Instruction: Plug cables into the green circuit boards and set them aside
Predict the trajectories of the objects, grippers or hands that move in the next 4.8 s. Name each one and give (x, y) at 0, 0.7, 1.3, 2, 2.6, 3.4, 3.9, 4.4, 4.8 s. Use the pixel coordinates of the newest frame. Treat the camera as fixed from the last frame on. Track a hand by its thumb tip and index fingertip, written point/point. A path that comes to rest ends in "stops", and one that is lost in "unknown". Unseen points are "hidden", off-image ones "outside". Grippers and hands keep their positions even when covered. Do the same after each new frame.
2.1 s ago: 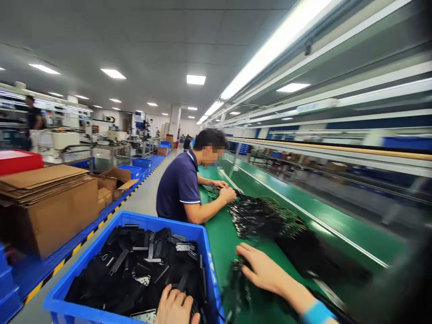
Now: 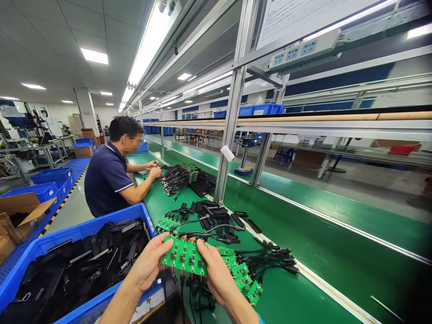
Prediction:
green circuit board panel with black cables: (184, 257) (192, 263) (191, 266) (186, 262) (182, 273) (175, 316) (218, 258) (222, 257) hidden
left hand: (176, 241)/(182, 240) (192, 264)/(187, 260) (192, 260)/(194, 255) (190, 265)/(190, 258) (176, 265)/(180, 254) (166, 265)/(165, 275) unknown
right hand: (198, 239)/(186, 242) (194, 254)/(194, 264) (193, 254)/(189, 253) (188, 254)/(187, 250) (182, 257)/(184, 258) outside (262, 262)/(254, 261) (259, 252)/(251, 252) (237, 254)/(229, 251)

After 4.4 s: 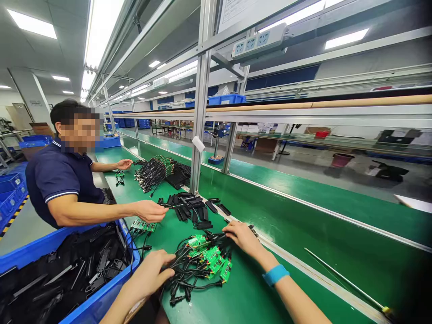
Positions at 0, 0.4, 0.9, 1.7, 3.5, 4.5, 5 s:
green circuit board panel with black cables: (143, 225) (146, 224) (148, 228) (166, 273) (160, 270) (156, 264) (162, 267)
right hand: (228, 232)/(222, 233) (209, 239)/(203, 237) (176, 231)/(165, 240) (181, 249)/(172, 262) unknown

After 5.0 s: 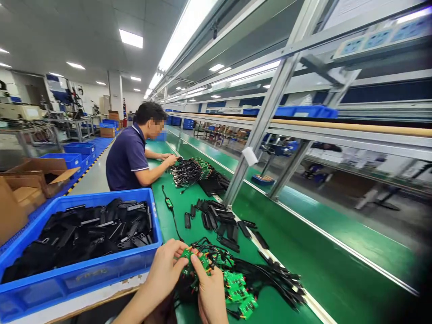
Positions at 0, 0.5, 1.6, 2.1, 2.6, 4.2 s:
green circuit board panel with black cables: (191, 261) (205, 269) (174, 265) (224, 262) hidden hidden
pile of green circuit boards with cables: (234, 287) (234, 287) (234, 287) (232, 282) (229, 267) (229, 262)
left hand: (187, 262)/(194, 256) (191, 259)/(198, 264) (158, 236)/(173, 233) (188, 288)/(200, 258) (205, 279)/(221, 265) (206, 207)/(203, 206)
right hand: (195, 255)/(192, 253) (198, 256)/(195, 265) outside/(185, 306) (271, 280)/(258, 266) (241, 258)/(248, 249) unknown

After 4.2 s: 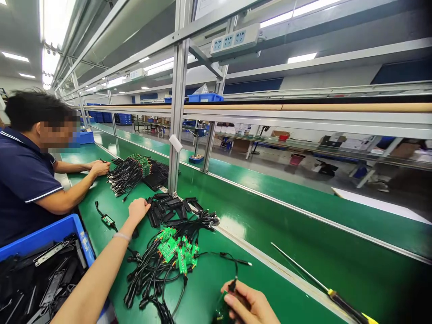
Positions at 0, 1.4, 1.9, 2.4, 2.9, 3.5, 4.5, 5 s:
black plastic casing shell: (146, 208) outside outside outside outside outside hidden hidden
left hand: (149, 205)/(146, 205) outside/(203, 321) outside outside outside outside unknown

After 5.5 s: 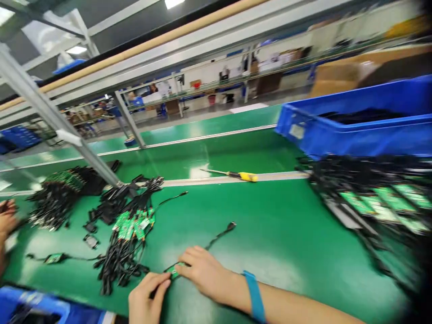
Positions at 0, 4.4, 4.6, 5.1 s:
small green circuit board with two cables: (174, 273) (199, 211) stops
black plastic casing shell: (174, 275) (199, 213) stops
small green circuit board with two cables: hidden hidden (139, 232) (133, 253)
black plastic casing shell: hidden (91, 235) (102, 239) (116, 264)
left hand: (165, 282)/(167, 277) (94, 235)/(91, 234) (105, 240)/(112, 242) (121, 265)/(127, 263)
right hand: (184, 275)/(179, 272) (165, 263)/(170, 269) (144, 234)/(143, 231) (127, 243)/(134, 238)

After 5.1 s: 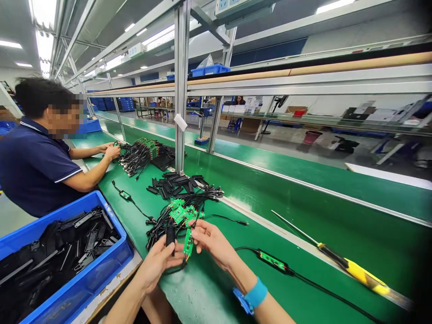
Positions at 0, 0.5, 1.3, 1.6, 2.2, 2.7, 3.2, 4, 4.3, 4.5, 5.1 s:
small green circuit board with two cables: (189, 242) (185, 265) (182, 263) (182, 264) (180, 263) (177, 258) (180, 263) (191, 283) stops
black plastic casing shell: (170, 237) (172, 252) (180, 259) (181, 262) (179, 263) (177, 260) (180, 265) (191, 286) stops
left hand: (176, 242)/(176, 243) (178, 254)/(180, 252) (178, 262)/(185, 250) (180, 264)/(185, 252) (177, 260)/(184, 253) (181, 264)/(181, 262) (184, 267)/(181, 267) (185, 282)/(192, 276) stops
right hand: (191, 231)/(191, 228) (191, 265)/(184, 260) (184, 256)/(182, 252) (187, 255)/(184, 253) (185, 253)/(183, 251) (184, 255)/(186, 238) (185, 261)/(181, 251) (206, 287)/(203, 285) (202, 284)/(204, 292) (203, 281)/(197, 284) (198, 295)/(194, 280)

